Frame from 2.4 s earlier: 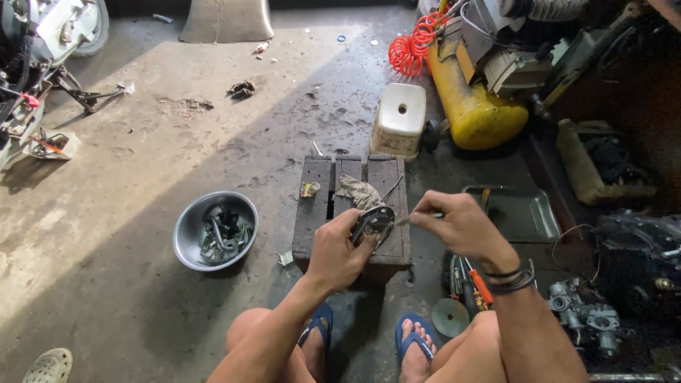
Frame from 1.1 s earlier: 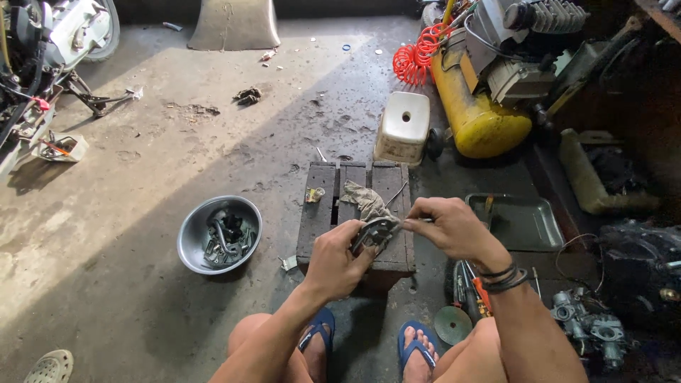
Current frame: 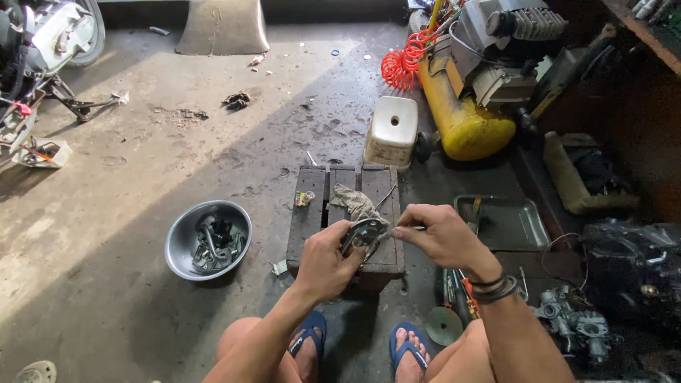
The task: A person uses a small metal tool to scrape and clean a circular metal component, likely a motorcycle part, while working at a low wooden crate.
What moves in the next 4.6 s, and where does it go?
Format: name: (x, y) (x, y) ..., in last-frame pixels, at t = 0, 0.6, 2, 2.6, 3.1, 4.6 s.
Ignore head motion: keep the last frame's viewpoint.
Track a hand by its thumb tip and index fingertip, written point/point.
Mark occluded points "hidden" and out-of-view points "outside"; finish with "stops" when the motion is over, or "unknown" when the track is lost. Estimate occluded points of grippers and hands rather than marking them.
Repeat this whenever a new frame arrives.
round metal plate: (365, 236) (364, 233) (325, 224) (305, 229) (321, 227) (323, 230)
small metal scraping tool: (402, 230) (396, 227) (408, 190) (408, 174) (399, 177) (396, 179)
left hand: (362, 249)/(364, 238) (363, 247)/(360, 235) (327, 233)/(322, 221) (310, 240)/(306, 229) (323, 240)/(319, 223) (324, 244)/(322, 227)
right hand: (393, 230)/(399, 232) (388, 227)/(395, 230) (412, 196)/(409, 189) (411, 179)/(409, 176) (400, 184)/(399, 179) (399, 187)/(397, 181)

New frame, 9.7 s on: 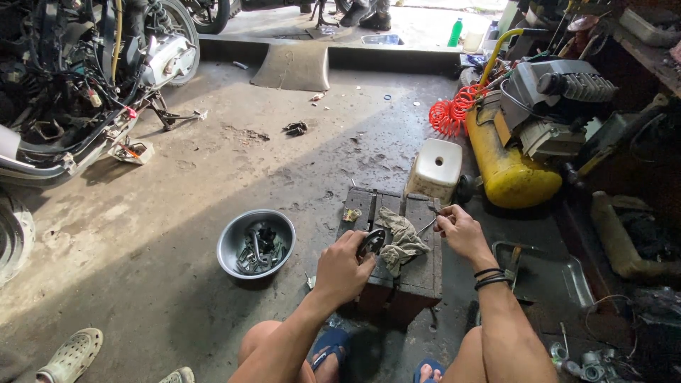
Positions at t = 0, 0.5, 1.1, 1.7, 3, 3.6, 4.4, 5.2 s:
round metal plate: (372, 244) (372, 244) (373, 244) (373, 244) (374, 244) (375, 244) (387, 247) (386, 248)
small metal scraping tool: (438, 212) (438, 212) (438, 211) (439, 212) (438, 212) (439, 214) (405, 233) (414, 229)
left hand: (370, 256)/(370, 241) (370, 257)/(370, 240) (373, 258)/(372, 240) (373, 258)/(372, 242) (374, 257)/(373, 241) (375, 257)/(374, 242) (393, 253)/(390, 238) (389, 258)/(386, 242)
right hand: (438, 220)/(437, 216) (438, 219)/(436, 216) (438, 220)/(437, 217) (438, 220)/(436, 216) (438, 220)/(436, 217) (438, 220)/(437, 217) (398, 233)/(400, 232) (415, 231)/(420, 234)

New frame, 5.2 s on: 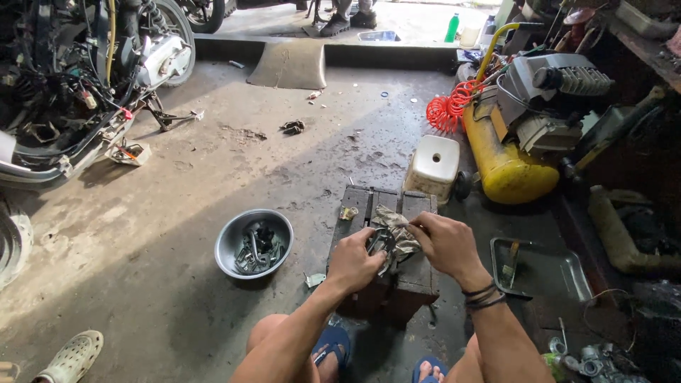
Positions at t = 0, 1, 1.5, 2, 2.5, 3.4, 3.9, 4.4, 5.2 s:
small metal scraping tool: (409, 226) (414, 230) (403, 230) (414, 228) (404, 230) (418, 228) (412, 229) (422, 226) (421, 221)
right hand: (409, 227)/(415, 230) (413, 230)/(420, 233) (399, 232)/(404, 237) (414, 229)/(418, 234) (398, 232)/(404, 236) (416, 225)/(421, 230) (409, 228)/(412, 232) (418, 224)/(423, 228) (418, 217)/(421, 223)

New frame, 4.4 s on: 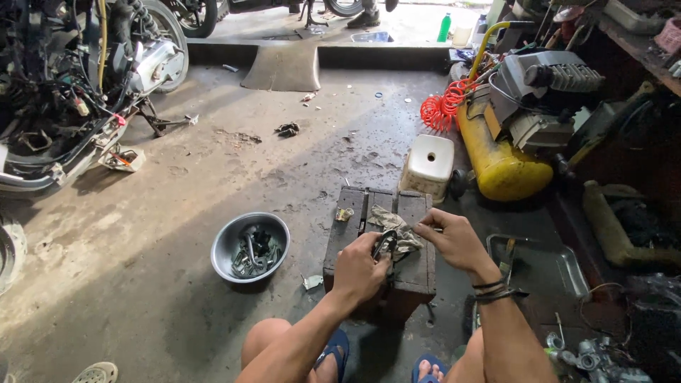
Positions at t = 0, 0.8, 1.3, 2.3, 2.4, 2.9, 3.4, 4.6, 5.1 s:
round metal plate: (384, 246) (391, 243) (387, 241) (366, 232) (368, 232) (376, 238) (378, 238) (375, 241) (371, 238)
small metal scraping tool: (418, 227) (418, 222) (409, 228) (414, 227) (415, 227) (405, 223) (404, 227) (407, 241) (400, 257)
left hand: (386, 257)/(385, 240) (391, 254)/(389, 237) (390, 249)/(386, 231) (365, 227)/(358, 221) (365, 227)/(358, 222) (385, 238)/(373, 226) (385, 240)/(374, 230) (383, 241)/(374, 226) (380, 236)/(372, 224)
right hand: (415, 225)/(419, 229) (414, 218)/(417, 224) (403, 226)/(409, 233) (413, 227)/(416, 228) (411, 228)/(416, 225) (403, 227)/(403, 228) (405, 231)/(405, 230) (407, 247)/(412, 249) (402, 260)/(406, 260)

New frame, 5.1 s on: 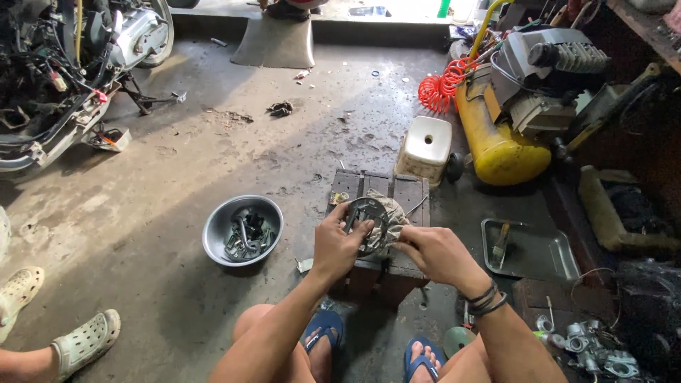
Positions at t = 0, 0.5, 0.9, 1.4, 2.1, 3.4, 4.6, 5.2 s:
round metal plate: (366, 223) (377, 234) (376, 240) (379, 241) (386, 240) stops
small metal scraping tool: (396, 243) (415, 230) (415, 235) (403, 241) (415, 238) (409, 238) (419, 230) (421, 228)
left hand: (375, 221)/(368, 209) (381, 245)/(378, 223) (378, 249)/(377, 228) (384, 250)/(381, 226) (387, 249)/(385, 229) stops
right hand: (397, 246)/(401, 246) (415, 232)/(419, 233) (413, 238)/(418, 240) (402, 241)/(408, 243) (415, 240)/(420, 241) (410, 237)/(412, 241) (416, 230)/(419, 234) (422, 231)/(427, 230)

